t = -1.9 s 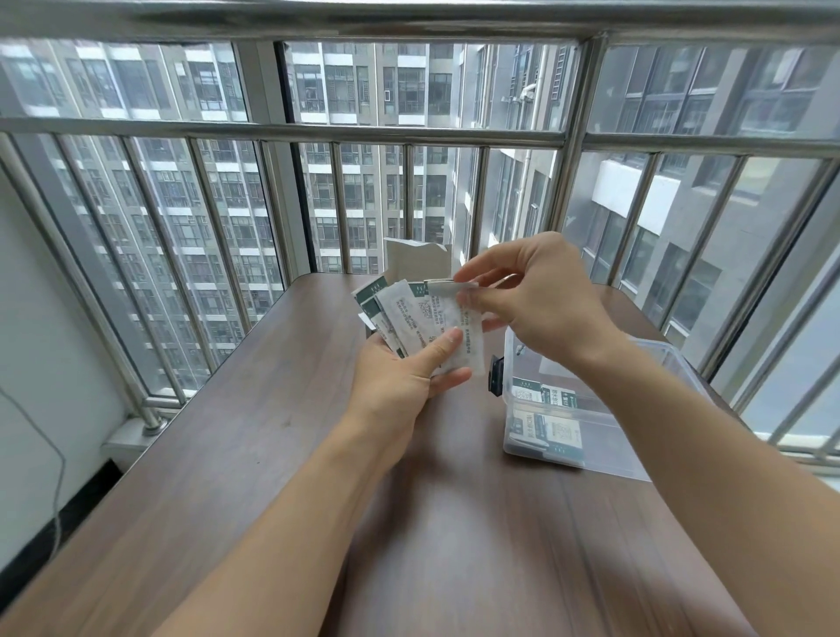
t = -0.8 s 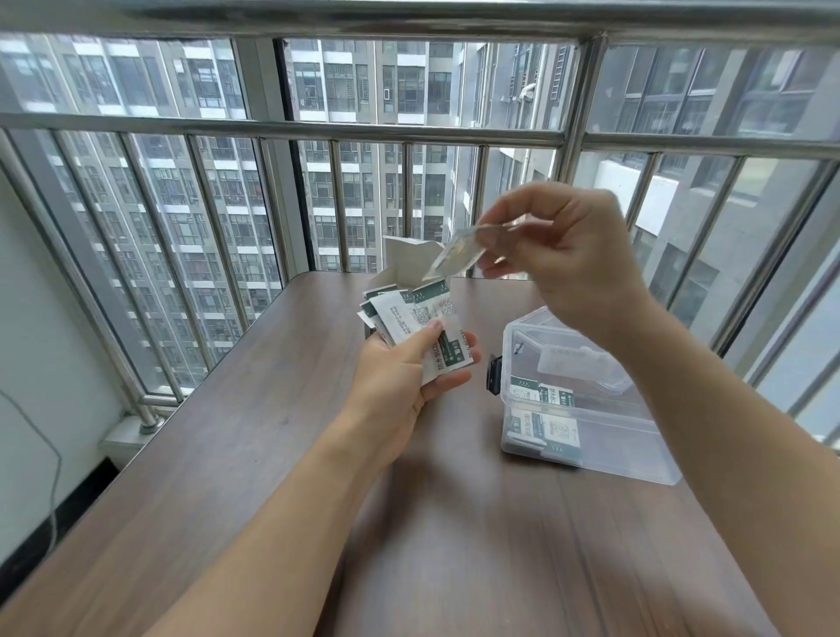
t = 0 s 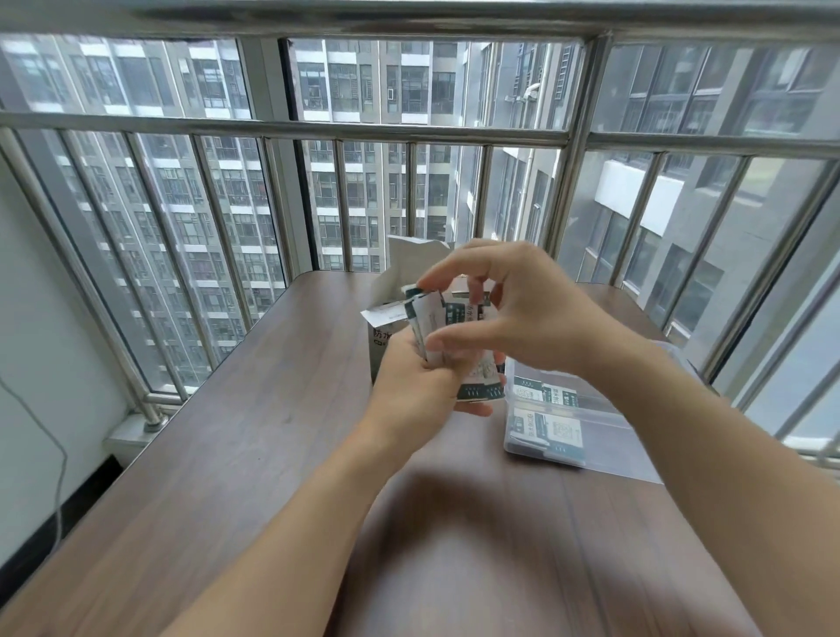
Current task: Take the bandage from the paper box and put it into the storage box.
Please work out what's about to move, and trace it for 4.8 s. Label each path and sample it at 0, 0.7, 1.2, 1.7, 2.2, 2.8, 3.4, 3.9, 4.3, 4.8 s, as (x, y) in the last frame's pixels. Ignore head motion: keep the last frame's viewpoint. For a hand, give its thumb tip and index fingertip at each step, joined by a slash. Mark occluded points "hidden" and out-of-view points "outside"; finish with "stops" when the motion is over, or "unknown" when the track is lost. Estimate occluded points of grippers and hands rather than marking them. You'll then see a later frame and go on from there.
stack of wrapped bandages: (457, 341) (455, 353) (459, 358) (458, 364) (462, 360) (401, 319) (422, 328) (419, 326) (424, 322) (428, 333)
left hand: (480, 341)/(485, 328) (473, 354)/(490, 352) (482, 355)/(491, 352) (484, 361)/(490, 358) (480, 362)/(487, 350) (412, 307)/(448, 311) (485, 338)/(484, 329) (476, 328)/(473, 322) (438, 302)/(466, 314) (481, 321)/(484, 330)
right hand: (431, 346)/(423, 293) (422, 329)/(397, 305) (428, 314)/(409, 297) (425, 308)/(414, 311) (457, 249)/(461, 259) (416, 340)/(407, 348) (435, 327)/(450, 309) (433, 329)/(455, 328) (459, 298)/(455, 309) (431, 303)/(454, 338)

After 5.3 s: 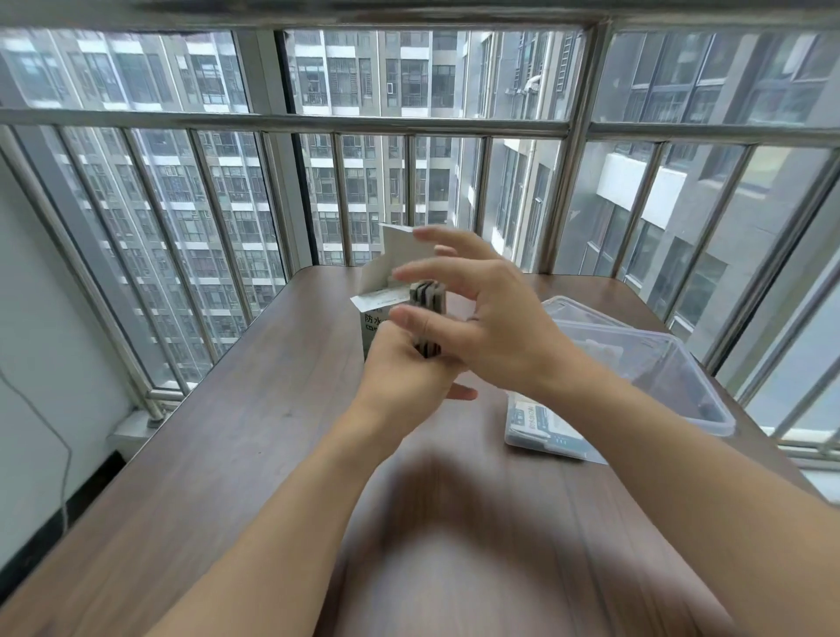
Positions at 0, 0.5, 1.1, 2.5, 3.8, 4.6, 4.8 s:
stack of wrapped bandages: (428, 315) (444, 314) (540, 273) (601, 427) stops
left hand: (470, 348)/(481, 330) (461, 345)/(469, 353) (485, 344)/(466, 306) (483, 329)/(443, 294) (437, 354)/(375, 311) stops
right hand: (399, 303)/(398, 279) (427, 309)/(431, 318) (525, 289)/(530, 276) (574, 349)/(597, 348) (401, 307)/(406, 293) (401, 295)/(415, 280) (398, 301)/(405, 284)

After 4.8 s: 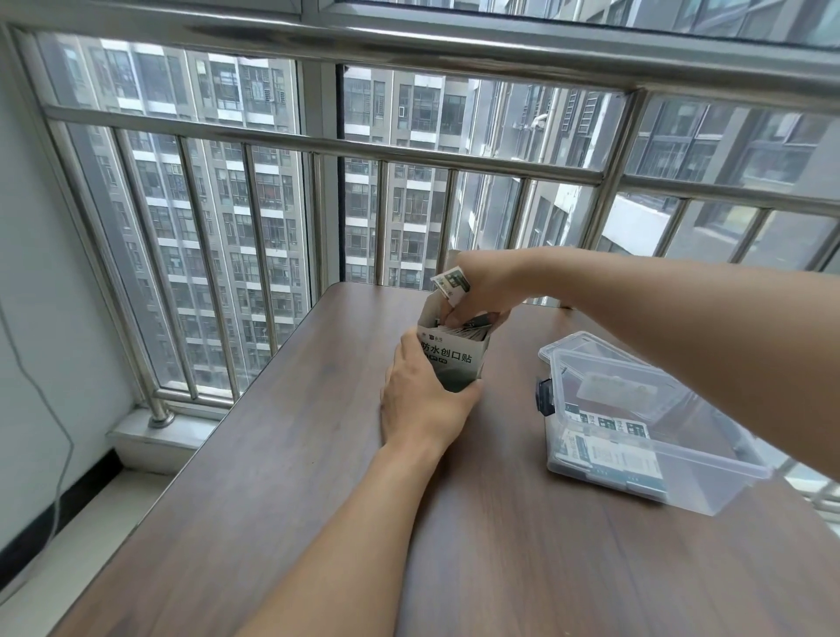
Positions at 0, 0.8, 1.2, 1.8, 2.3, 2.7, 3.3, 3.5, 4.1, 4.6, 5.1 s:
stack of wrapped bandages: (455, 302) (453, 298) (503, 315) (505, 356) (491, 338) (481, 339) (491, 332) (492, 337) (481, 353) (483, 353) (504, 364)
left hand: (486, 380)/(429, 335) (481, 375)/(418, 329) (456, 303)/(446, 291) (523, 353)/(548, 347) (500, 335)/(512, 317) (474, 326)/(492, 313) (466, 340)/(481, 324) (471, 344)/(484, 327) (500, 327)/(523, 335) (490, 314)/(518, 322) (543, 379)/(559, 333)
right hand: (448, 326)/(453, 310) (459, 289)/(471, 277) (518, 291)/(529, 284) (551, 267)/(536, 311) (500, 336)/(504, 307) (503, 333)/(495, 338) (535, 304)/(526, 318) (515, 319)/(507, 327) (478, 341)/(489, 348) (488, 321)/(478, 336) (458, 356)/(448, 323)

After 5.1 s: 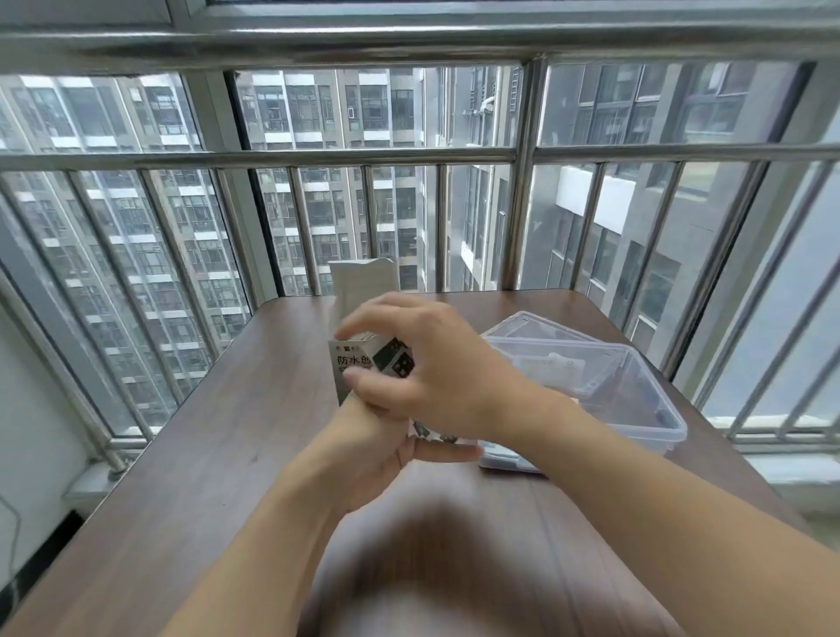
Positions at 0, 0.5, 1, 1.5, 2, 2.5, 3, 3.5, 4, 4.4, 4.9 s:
stack of wrapped bandages: (400, 368) (403, 387) (422, 384) (433, 389) (434, 388) (597, 339) (616, 394) (620, 429) (627, 468) (630, 467) (626, 460)
left hand: (445, 377)/(452, 326) (432, 370)/(438, 368) (462, 408)/(454, 390) (461, 413)/(469, 407) (456, 404)/(459, 392) (472, 389)/(459, 346) (500, 437)/(506, 408) (499, 437)/(504, 409) (497, 439)/(506, 409) (497, 439)/(506, 409) (377, 354)/(351, 317)
right hand: (348, 367)/(336, 334) (361, 347)/(358, 339) (414, 375)/(394, 368) (409, 368)/(409, 381) (435, 364)/(410, 373) (597, 318)/(575, 329) (606, 379)/(581, 379) (604, 408)/(595, 392) (607, 436)/(565, 398) (608, 434)/(559, 388) (472, 335)/(453, 329)

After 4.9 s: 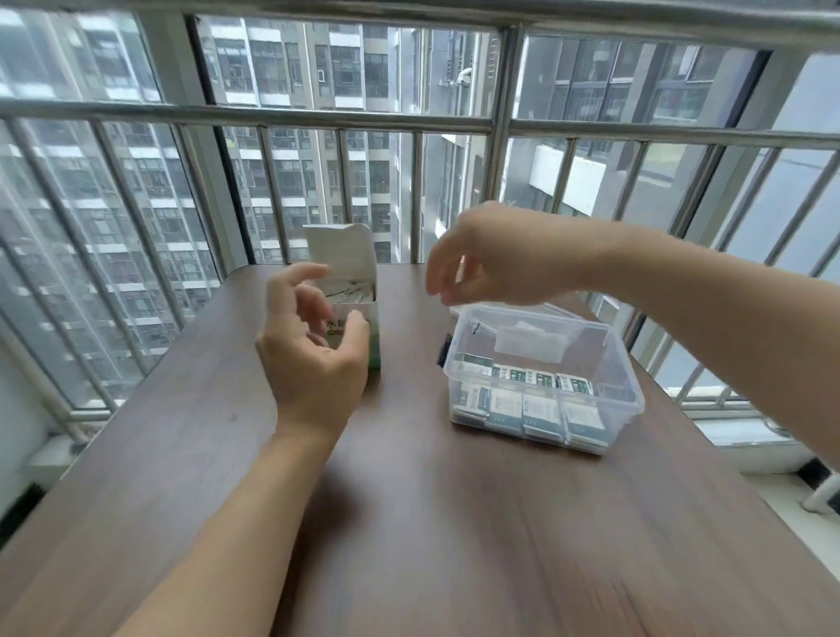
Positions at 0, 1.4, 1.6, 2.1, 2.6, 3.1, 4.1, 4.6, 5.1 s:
stack of wrapped bandages: hidden (327, 262) (347, 237) (376, 320) (399, 320) (389, 319) (402, 331) (407, 338) (524, 345)
left hand: (351, 314)/(326, 276) (368, 327)/(295, 256) (355, 314)/(290, 251) (330, 266)/(424, 296) (396, 304)/(422, 316) (372, 286)/(419, 313) (403, 303)/(433, 326) (386, 315)/(411, 325) (478, 388)/(468, 351)
right hand: (443, 296)/(425, 290) (352, 226)/(350, 225) (388, 201)/(385, 200) (409, 279)/(406, 283) (406, 308)/(392, 269) (401, 306)/(376, 273) (405, 305)/(419, 325) (411, 302)/(390, 318) (525, 318)/(509, 332)

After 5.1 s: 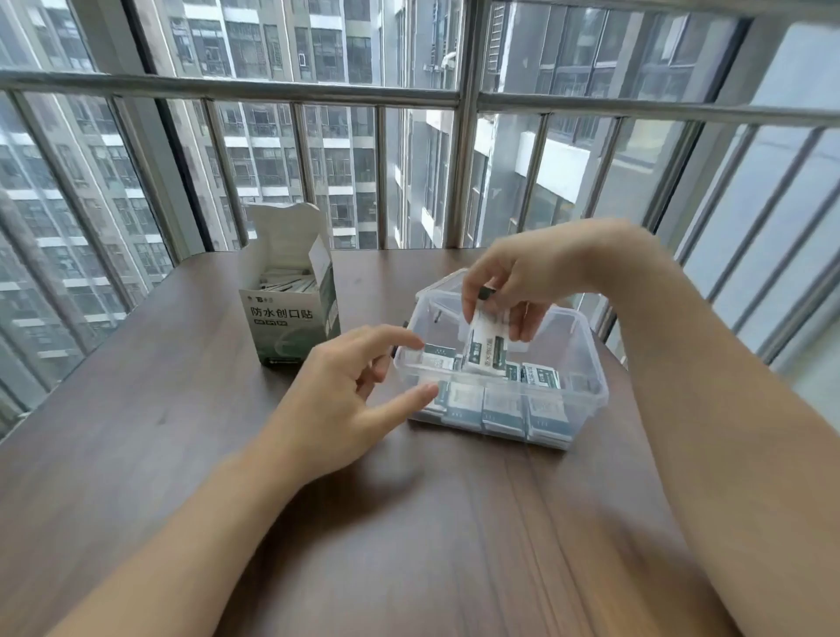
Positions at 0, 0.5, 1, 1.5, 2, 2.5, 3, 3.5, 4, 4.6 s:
stack of wrapped bandages: (488, 335) (466, 368) (457, 382) stops
clear plastic storage box: (503, 369) (487, 359) stops
left hand: (433, 383)/(424, 343) (436, 387)/(414, 380) (434, 384)/(412, 377) (432, 384)/(413, 378) (347, 304)/(327, 292) (341, 329)/(246, 277) (330, 331)/(262, 302) (330, 331)/(215, 264) (330, 314)/(239, 245) (336, 317)/(240, 245)
right hand: (491, 305)/(474, 321) (470, 340)/(455, 352) (452, 355)/(431, 348) (443, 362)/(429, 336) (402, 284)/(389, 279) (308, 287)/(288, 272) (300, 246)/(296, 260) (266, 258)/(281, 254) (285, 267)/(289, 259) (293, 239)/(293, 246)

